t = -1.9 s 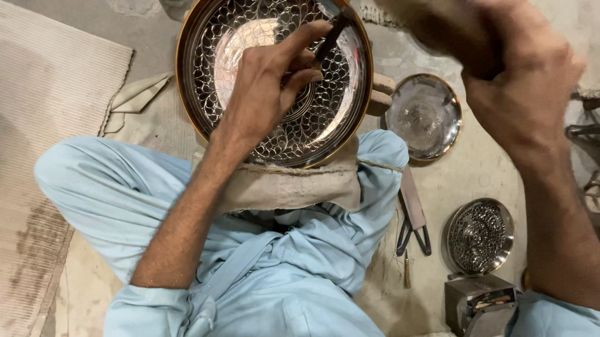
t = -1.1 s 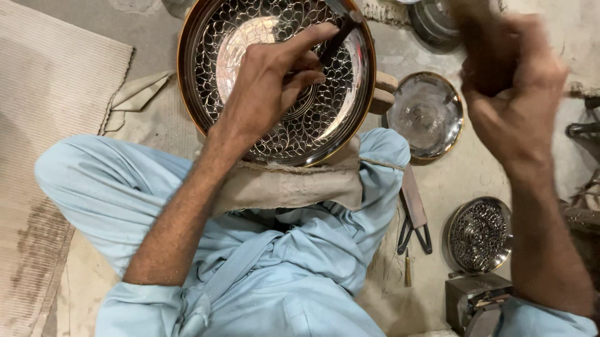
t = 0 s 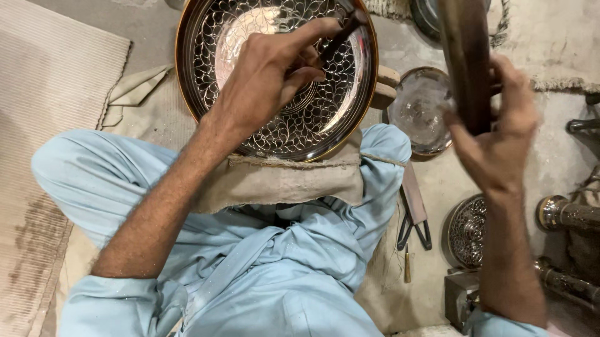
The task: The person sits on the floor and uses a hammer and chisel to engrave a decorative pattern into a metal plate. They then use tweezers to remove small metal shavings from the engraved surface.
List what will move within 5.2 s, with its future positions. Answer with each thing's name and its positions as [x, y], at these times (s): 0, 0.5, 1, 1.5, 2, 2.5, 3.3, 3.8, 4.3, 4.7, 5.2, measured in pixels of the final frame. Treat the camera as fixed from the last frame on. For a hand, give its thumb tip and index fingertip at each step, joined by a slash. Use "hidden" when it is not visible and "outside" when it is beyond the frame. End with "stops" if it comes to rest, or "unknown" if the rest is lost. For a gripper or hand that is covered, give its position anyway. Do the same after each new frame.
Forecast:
dark metal chisel: [340, 38] [343, 49] [355, 66] [354, 63] [352, 66] [354, 75] outside outside outside [313, 13] [317, 24]
wooden striking stick: [466, 56] [423, 50] [423, 78] [433, 69] [432, 75] [447, 106] [463, 172] [438, 63] [472, 22] [430, 35] [443, 17]
left hand: [320, 68]/[337, 34] [318, 75]/[340, 33] [323, 80]/[358, 53] [321, 76]/[354, 49] [323, 70]/[354, 49] [324, 70]/[355, 62] [278, 20]/outside [292, 26]/outside [286, 34]/outside [288, 45]/outside [289, 52]/[323, 9]
right hand: [451, 104]/[484, 66] [466, 99]/[469, 64] [435, 140]/[449, 104] [444, 130]/[458, 100] [444, 138]/[451, 112] [431, 138]/[447, 127] [397, 175]/[413, 169] [377, 133]/[387, 127] [402, 91]/[420, 76] [417, 112]/[446, 68] [443, 89]/[471, 44]

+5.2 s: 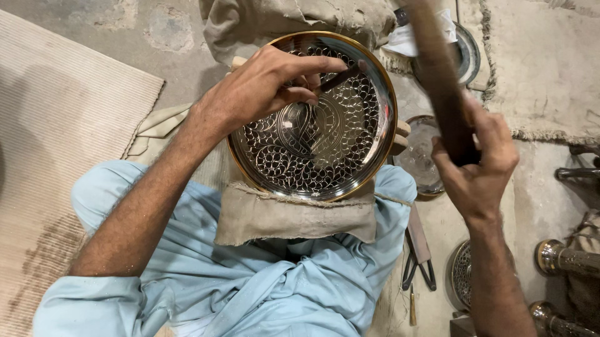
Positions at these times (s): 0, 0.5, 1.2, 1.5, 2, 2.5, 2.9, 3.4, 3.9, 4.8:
dark metal chisel: [339, 79] [333, 74] [330, 77] [322, 67] [323, 74] [323, 73] [309, 67] [302, 67] [313, 72] [279, 69]
wooden striking stick: [441, 80] [421, 77] [439, 71] [450, 57] [448, 54] [408, 74] [404, 50] [381, 47] [388, 56] [421, 18]
left hand: [313, 98]/[346, 68] [314, 98]/[335, 57] [309, 101]/[332, 62] [306, 97]/[319, 57] [295, 96]/[322, 57] [301, 99]/[321, 60] [303, 93]/[308, 54] [301, 95]/[298, 53] [295, 94]/[311, 59] [294, 94]/[274, 59]
right hand: [441, 136]/[465, 102] [455, 121]/[466, 76] [449, 117]/[470, 77] [449, 121]/[470, 62] [448, 111]/[479, 53] [458, 107]/[459, 72] [448, 98]/[433, 52] [450, 92]/[426, 37] [455, 95]/[434, 46] [439, 41]/[425, 3]

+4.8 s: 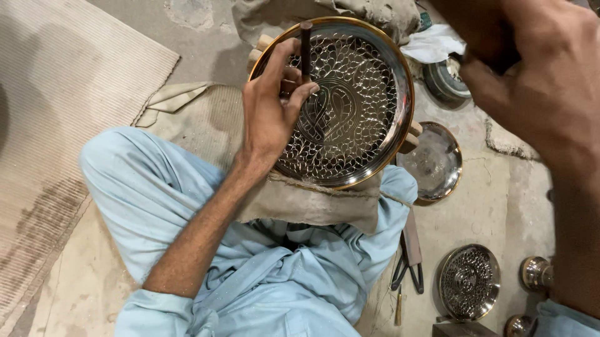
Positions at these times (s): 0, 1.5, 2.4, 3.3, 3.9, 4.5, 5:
dark metal chisel: [306, 54] [297, 60] [301, 66] [277, 75] [298, 66] [302, 70] [288, 82]
wooden striking stick: [469, 23] [424, 13] [357, 28] [367, 19] [505, 15] [371, 33] [346, 39]
left hand: [317, 83]/[303, 43] [309, 85]/[293, 48] [300, 90]/[295, 57] [298, 95]/[274, 66] [303, 93]/[292, 54] [302, 92]/[296, 56] [303, 97]/[283, 71]
right hand: [480, 50]/[477, 8] [453, 38]/outside [441, 45]/[429, 6] [437, 45]/[411, 17] [465, 55]/[437, 11] [459, 50]/[424, 3] [427, 44]/[392, 10]

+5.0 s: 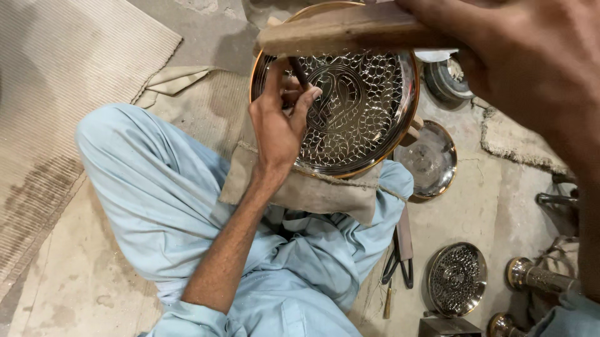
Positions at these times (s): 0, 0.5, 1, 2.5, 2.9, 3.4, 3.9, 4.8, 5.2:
dark metal chisel: [299, 72] [298, 70] [298, 68] [361, 37] [355, 24] [351, 23] [349, 21] [390, 40] [398, 54]
wooden striking stick: [366, 30] [366, 28] [365, 29] [540, 88] [515, 12] outside outside [520, 46] [468, 78]
left hand: [312, 89]/[295, 61] [312, 90]/[293, 61] [313, 87]/[296, 60] [359, 74]/[359, 25] [358, 61]/[355, 9] [355, 57]/[351, 7] [354, 60]/[349, 9] [365, 70]/[397, 21] [364, 74]/[404, 39]
right hand: [448, 40]/[417, 2] [458, 34]/outside [466, 30]/outside [469, 156]/[499, 130] [497, 74]/[553, 5] [521, 39]/outside [524, 28]/outside [495, 104]/[533, 38] [469, 136]/[510, 88]

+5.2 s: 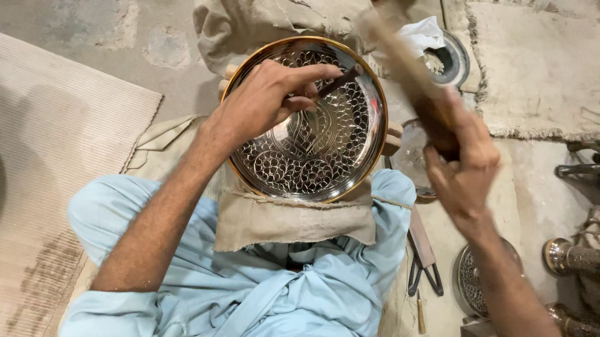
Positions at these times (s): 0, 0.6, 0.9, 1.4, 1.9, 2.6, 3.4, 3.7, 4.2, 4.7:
dark metal chisel: [338, 82] [332, 80] [318, 71] [292, 67] [275, 69] [273, 75] [275, 74] [278, 77] [283, 78] [296, 78]
wooden striking stick: [415, 84] [393, 78] [414, 50] [373, 33] [326, 23] [308, 30] [405, 27] [334, 38] [360, 42] [393, 56]
left hand: [314, 106]/[338, 69] [309, 103]/[330, 66] [304, 97]/[318, 57] [287, 93]/[288, 50] [288, 95]/[269, 62] [290, 98]/[266, 68] [290, 100]/[267, 68] [292, 102]/[272, 70] [290, 102]/[277, 68] [298, 106]/[291, 70]
right hand: [437, 136]/[455, 86] [434, 130]/[435, 84] [446, 97]/[446, 46] [460, 62]/[443, 16] [425, 37]/outside [405, 40]/[386, 21] [402, 45]/[401, 13] [413, 53]/[401, 25] [426, 61]/[414, 21] [444, 84]/[432, 46]

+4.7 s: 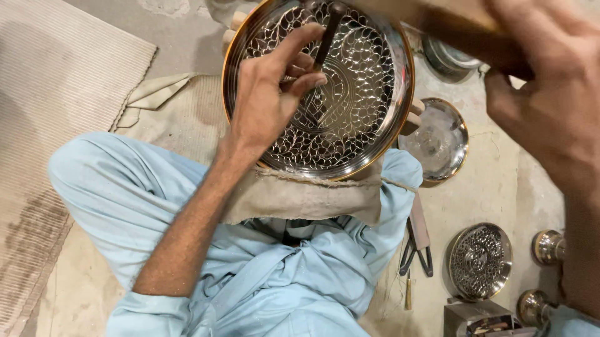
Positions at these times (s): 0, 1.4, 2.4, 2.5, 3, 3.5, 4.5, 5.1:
dark metal chisel: [327, 38] [374, 77] [374, 88] [370, 81] [344, 51] [296, 48] [210, 73] [317, 34]
wooden striking stick: [450, 26] [440, 114] [432, 103] [509, 115] [521, 50] [500, 22] [402, 121] [491, 142]
left hand: [323, 74]/[324, 27] [340, 77]/[379, 62] [335, 74]/[375, 70] [332, 74]/[372, 63] [320, 78]/[343, 41] [305, 77]/[290, 35] [238, 112]/[204, 65] [328, 73]/[312, 12]
right hand: [502, 68]/[505, 19] [436, 158]/[458, 131] [443, 143]/[456, 122] [442, 135]/[466, 118] [482, 92]/[512, 30] [499, 45]/outside [370, 156]/[390, 124] [375, 183]/[387, 175]

